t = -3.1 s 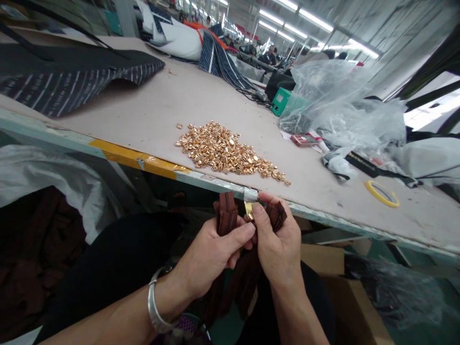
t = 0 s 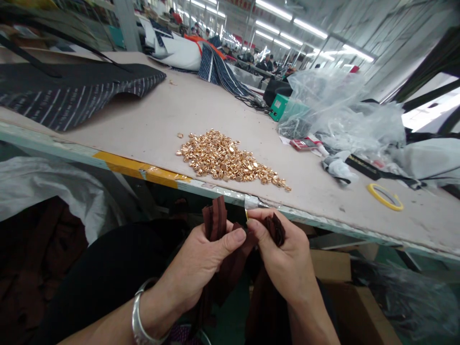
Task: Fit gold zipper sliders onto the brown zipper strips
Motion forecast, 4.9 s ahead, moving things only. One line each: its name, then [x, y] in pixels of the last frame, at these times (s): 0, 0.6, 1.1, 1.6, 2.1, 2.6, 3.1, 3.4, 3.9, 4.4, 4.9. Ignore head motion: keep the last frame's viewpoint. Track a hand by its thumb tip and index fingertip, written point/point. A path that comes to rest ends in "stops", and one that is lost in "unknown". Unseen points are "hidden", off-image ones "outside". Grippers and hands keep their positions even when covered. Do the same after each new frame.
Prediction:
bundle of brown zipper strips: [216, 218] [218, 219] [219, 213] [221, 210] [222, 207] [222, 213] [228, 216] [227, 212] [228, 216] stops
bundle of brown zipper strips with sliders: [275, 229] [281, 255] [292, 237] [285, 230] [283, 228] [281, 229] [282, 216] [275, 201] [280, 207] [279, 186] [290, 201]
brown zipper strip: [246, 240] [251, 239] [252, 242] [252, 235] [253, 230] [253, 231] [251, 225] [252, 210] [260, 209] hidden hidden
left hand: [250, 230]/[240, 242] [253, 230]/[242, 237] [250, 226]/[244, 240] [254, 227]/[243, 240] [256, 221]/[249, 235] [255, 220]/[247, 234] [261, 223]/[258, 229] [262, 224]/[253, 229] [267, 231]/[259, 234] [255, 222]/[247, 234] [252, 227]/[255, 241]
right hand: [252, 222]/[248, 222] [250, 248]/[255, 249] [269, 228]/[272, 241] [259, 226]/[266, 240] [258, 223]/[260, 239] [256, 221]/[259, 237] [255, 211]/[261, 228] [261, 192]/[267, 205] [254, 202]/[259, 220] [265, 183]/[266, 190] [265, 198]/[262, 200]

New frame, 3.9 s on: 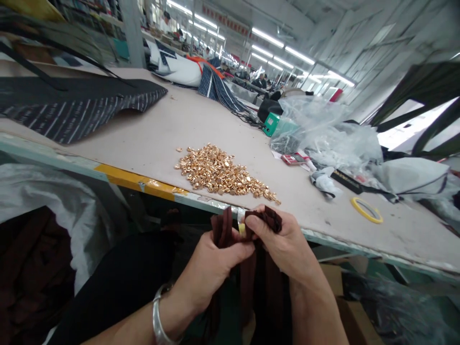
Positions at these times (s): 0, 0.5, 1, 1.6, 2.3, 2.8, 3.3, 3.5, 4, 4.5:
bundle of brown zipper strips: [222, 228] [217, 226] [220, 228] [221, 232] [226, 241] [222, 247] [220, 239] [219, 236] [213, 231] [215, 227]
bundle of brown zipper strips with sliders: [269, 220] [270, 199] [279, 214] [276, 259] [280, 253] [290, 254] [277, 273] [279, 280] [278, 250] [268, 239]
brown zipper strip: hidden hidden hidden hidden hidden [250, 245] [246, 256] [244, 257] [243, 254] [245, 249]
gold zipper slider: hidden hidden [253, 209] [245, 240] [245, 235] stops
left hand: [257, 243]/[250, 245] [247, 234]/[240, 246] [244, 239]/[246, 253] [247, 242]/[246, 255] [252, 252]/[248, 260] [246, 250]/[246, 261] [248, 245]/[242, 259] [247, 242]/[240, 255] stops
right hand: [246, 216]/[250, 233] [257, 196]/[258, 202] [257, 211]/[254, 212] [250, 249]/[244, 244] [247, 241]/[248, 236] [260, 241]/[259, 247] [250, 262]/[247, 267] [252, 262]/[251, 261] [256, 245]/[255, 259] [249, 239]/[252, 256]

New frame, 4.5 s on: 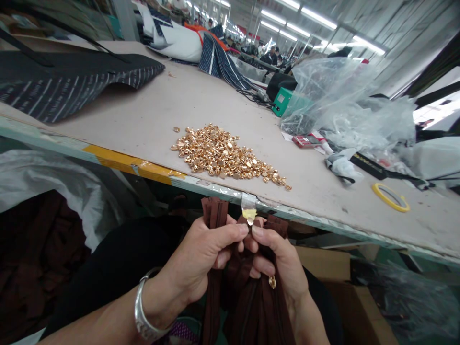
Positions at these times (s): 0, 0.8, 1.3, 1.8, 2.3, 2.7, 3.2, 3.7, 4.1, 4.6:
bundle of brown zipper strips: [215, 214] [215, 215] [211, 214] [215, 214] [221, 214] [221, 210] [220, 219] [219, 220] [220, 223] [221, 218]
bundle of brown zipper strips with sliders: [275, 228] [279, 227] [278, 228] [279, 226] [278, 216] [267, 202] [316, 192] [302, 197] [285, 272] [275, 246]
gold zipper slider: hidden hidden hidden hidden hidden hidden hidden [279, 194] [248, 238] [244, 223]
left hand: [250, 228]/[241, 243] [251, 220]/[243, 234] [246, 221]/[238, 238] [250, 219]/[245, 234] [247, 212]/[241, 236] [258, 220]/[249, 224] [251, 231]/[246, 240] [250, 231]/[249, 244] [249, 231]/[243, 252] [245, 232]/[244, 241]
right hand: [254, 227]/[257, 245] [255, 224]/[259, 235] [254, 229]/[259, 241] [253, 223]/[257, 236] [255, 203]/[258, 220] [246, 196]/[243, 199] [298, 185]/[300, 202] [282, 194]/[290, 204] [254, 251]/[245, 248] [250, 231]/[241, 228]

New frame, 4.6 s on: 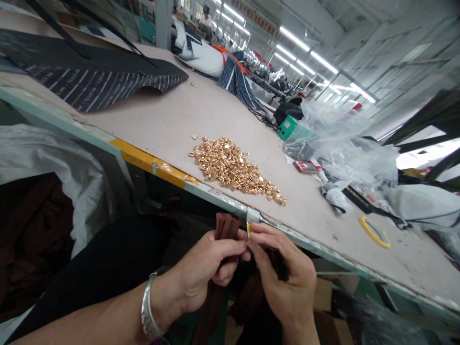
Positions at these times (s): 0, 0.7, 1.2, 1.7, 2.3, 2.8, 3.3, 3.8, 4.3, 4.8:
bundle of brown zipper strips: [227, 228] [235, 247] [220, 231] [222, 232] [222, 222] [226, 220] [226, 218] [227, 218] [226, 218] [229, 223]
bundle of brown zipper strips with sliders: [277, 263] [275, 274] [290, 272] [282, 300] [285, 255] [281, 251] [278, 247] [279, 248] [279, 248] [285, 245]
brown zipper strip: hidden hidden [246, 257] [246, 261] [250, 253] [252, 248] stops
left hand: [249, 245]/[247, 254] [243, 261]/[244, 264] [242, 233]/[241, 256] [252, 244]/[240, 253] [252, 238]/[238, 252] [255, 240]/[239, 252] [255, 238]/[244, 251] [258, 239]/[247, 246] [258, 239]/[246, 246] [255, 230]/[245, 249]
right hand: [254, 245]/[248, 240] [242, 256]/[241, 258] [258, 255]/[254, 257] [253, 273]/[252, 267] [263, 248]/[263, 261] [260, 245]/[260, 257] [258, 243]/[253, 257] [258, 242]/[253, 253] [259, 241]/[254, 255] [260, 234]/[256, 248]

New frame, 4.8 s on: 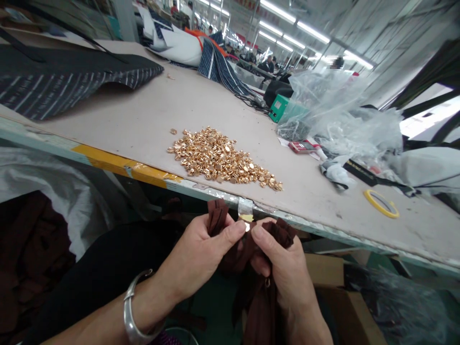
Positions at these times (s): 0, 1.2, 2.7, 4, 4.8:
bundle of brown zipper strips: [218, 218] [213, 223] [213, 225] hidden [215, 231]
bundle of brown zipper strips with sliders: [281, 233] [298, 195] [269, 256] [272, 268] [282, 291]
brown zipper strip: hidden hidden hidden [237, 250] [239, 261]
gold zipper slider: hidden [267, 191] [243, 234] [246, 225] [246, 225]
left hand: [246, 221]/[238, 243] [246, 233]/[239, 245] [249, 234]/[240, 241] unknown
right hand: [252, 225]/[251, 240] [267, 191]/[273, 200] [246, 240]/[243, 239] [231, 263]/[240, 247] [248, 267]/[244, 266]

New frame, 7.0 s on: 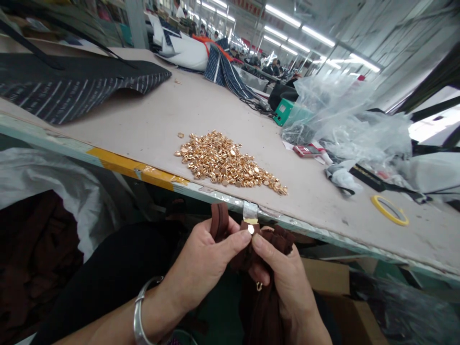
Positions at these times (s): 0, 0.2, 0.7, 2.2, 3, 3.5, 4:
bundle of brown zipper strips: [219, 222] [217, 221] [217, 222] [224, 218] [230, 237] [224, 228] [225, 230]
bundle of brown zipper strips with sliders: [281, 241] [281, 240] [280, 239] [284, 219] [308, 235] [292, 192] [296, 239]
brown zipper strip: [249, 241] [249, 241] [249, 241] [252, 218] [280, 255] hidden hidden
gold zipper slider: [251, 229] [251, 229] [251, 229] [267, 257] [282, 280] hidden hidden
gold zipper slider: hidden hidden hidden hidden hidden [276, 188] [259, 226]
left hand: [251, 231]/[239, 241] [251, 233]/[237, 243] [251, 235]/[237, 243] [258, 224]/[251, 230] [274, 259]/[257, 257] [253, 238]/[248, 253] [250, 244]/[246, 252]
right hand: [253, 236]/[254, 252] [254, 237]/[254, 252] [253, 237]/[253, 255] [250, 214]/[250, 224] [272, 225]/[278, 237] [281, 189]/[282, 197] [265, 225]/[263, 224]

